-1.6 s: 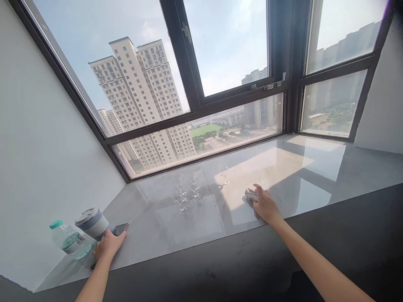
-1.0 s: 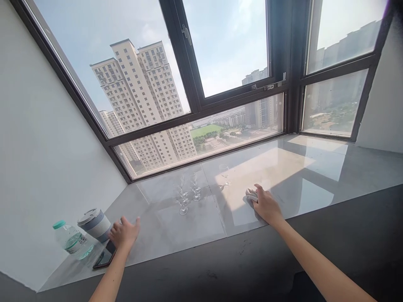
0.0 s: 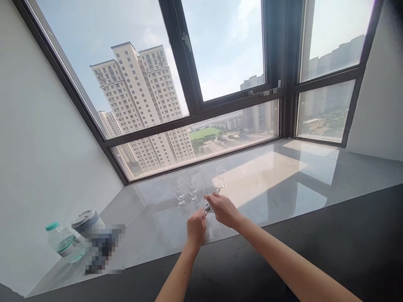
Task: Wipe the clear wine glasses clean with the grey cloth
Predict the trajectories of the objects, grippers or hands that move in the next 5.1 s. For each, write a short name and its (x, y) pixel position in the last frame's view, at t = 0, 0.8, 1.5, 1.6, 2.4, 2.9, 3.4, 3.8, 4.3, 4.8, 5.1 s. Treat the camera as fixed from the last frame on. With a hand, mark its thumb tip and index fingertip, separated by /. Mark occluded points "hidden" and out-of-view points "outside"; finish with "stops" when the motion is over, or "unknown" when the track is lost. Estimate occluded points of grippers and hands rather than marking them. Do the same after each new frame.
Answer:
grey cloth: (210, 206) (221, 194) (243, 198) (244, 199) (242, 199) (240, 199) (241, 200) (245, 195) (247, 196) (225, 193) (234, 189)
clear wine glass: (208, 209) (212, 203) (209, 202) (211, 202) (223, 182) (223, 184) stops
clear wine glass: (193, 194) (193, 194) (193, 194) (193, 194) (193, 194) (193, 194) (192, 190) (204, 190) (216, 191) (222, 196) (225, 195)
left hand: (204, 213)/(206, 212) (206, 212)/(208, 211) (207, 211)/(210, 211) (211, 210)/(213, 209) (225, 190)/(227, 191) (214, 191)/(216, 191) (193, 194)/(191, 192) (205, 197)/(206, 195) (216, 203)/(217, 200) (219, 206)/(224, 205) (217, 202)/(220, 197)
right hand: (220, 208)/(206, 201) (227, 201)/(220, 190) (248, 200)/(245, 189) (250, 203)/(246, 192) (249, 202)/(242, 191) (248, 206)/(240, 195) (249, 205)/(242, 194) (252, 201)/(250, 195) (252, 200)/(253, 191) (236, 196)/(225, 189) (241, 192)/(238, 181)

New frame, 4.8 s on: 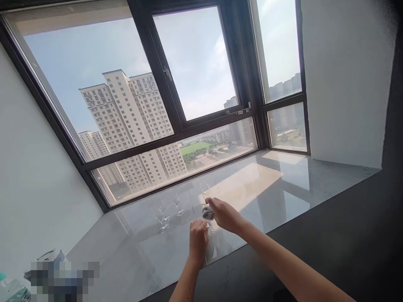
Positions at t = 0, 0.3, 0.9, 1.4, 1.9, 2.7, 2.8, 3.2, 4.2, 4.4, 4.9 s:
grey cloth: (208, 212) (217, 206) (217, 214) (216, 216) (223, 214) (244, 208) stops
clear wine glass: (207, 216) (209, 215) (211, 215) (212, 218) (215, 219) (209, 205) (210, 204) (210, 204) (211, 213) stops
clear wine glass: (164, 223) (164, 223) (164, 223) (164, 223) (164, 223) (164, 223) (164, 223) (164, 223) (164, 223) (171, 223) (190, 223)
left hand: (204, 227)/(209, 226) (202, 223)/(205, 216) (203, 226)/(207, 216) (207, 227)/(213, 223) (209, 226)/(212, 231) (215, 214)/(217, 214) (216, 212)/(217, 212) (217, 211)/(217, 209) (164, 225)/(154, 223) unknown
right hand: (218, 214)/(207, 208) (224, 209)/(220, 198) (225, 215)/(214, 207) (223, 219)/(216, 206) (226, 215)/(226, 203) (251, 211)/(248, 206) stops

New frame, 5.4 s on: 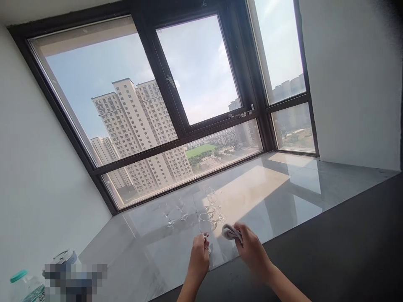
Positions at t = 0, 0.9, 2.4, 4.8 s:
grey cloth: (230, 232) (228, 226) (243, 217) (245, 219)
clear wine glass: (205, 225) (218, 232) (200, 205) (203, 209)
left hand: (208, 240)/(211, 238) (212, 244)/(216, 249) (205, 215)/(203, 215) unknown
right hand: (238, 234)/(233, 229) (231, 229)/(230, 217) (250, 221)/(247, 215) (250, 222)/(249, 216)

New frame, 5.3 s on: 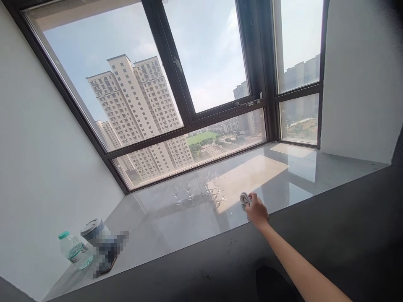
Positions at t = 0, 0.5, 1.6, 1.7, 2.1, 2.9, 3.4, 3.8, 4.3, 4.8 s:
grey cloth: (245, 200) (246, 200) (245, 200) (240, 202) (206, 206) (212, 204) (221, 203) (245, 198) stops
clear wine glass: (176, 195) (176, 195) (198, 207) (204, 205) (205, 210) (208, 209) (213, 207) (209, 195) (208, 189) (206, 186)
right hand: (250, 201)/(249, 198) (249, 201)/(249, 198) (249, 202)/(248, 198) (244, 205)/(243, 199) (217, 210)/(209, 208) (218, 207)/(214, 197) (224, 206)/(222, 196) (250, 201)/(248, 194) stops

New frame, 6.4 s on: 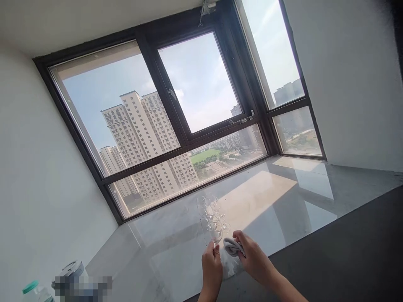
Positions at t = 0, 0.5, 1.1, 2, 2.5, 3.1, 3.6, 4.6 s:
grey cloth: (233, 247) (218, 218) (233, 235) (230, 231) (252, 219) (253, 221) (253, 220) (255, 218)
clear wine glass: (212, 230) (220, 232) (227, 234) (225, 236) (213, 230) (208, 220) (178, 226) (170, 227)
left hand: (218, 243)/(222, 243) (220, 245)/(224, 241) (224, 250)/(229, 243) (226, 249)/(229, 254) (217, 241)/(219, 246) (216, 233)/(215, 230) (187, 240)/(187, 239) (217, 234)/(217, 227)
right hand: (243, 250)/(234, 239) (231, 221)/(219, 212) (240, 239)/(228, 223) (234, 234)/(225, 218) (259, 223)/(254, 213) stops

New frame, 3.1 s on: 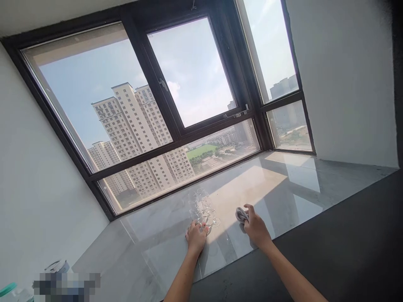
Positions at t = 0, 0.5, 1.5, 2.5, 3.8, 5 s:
clear wine glass: (210, 221) (210, 221) (210, 221) (210, 221) (210, 221) (192, 217)
clear wine glass: (200, 214) (200, 214) (200, 214) (200, 214) (151, 246) (152, 248)
clear wine glass: (196, 212) (196, 212) (199, 212) (161, 234) stops
clear wine glass: (198, 216) (167, 223) (159, 223) stops
left hand: (206, 228)/(205, 226) (177, 236)/(177, 235) (207, 229)/(207, 222) (177, 251)/(175, 241) (158, 268)/(159, 253) (203, 237)/(200, 226)

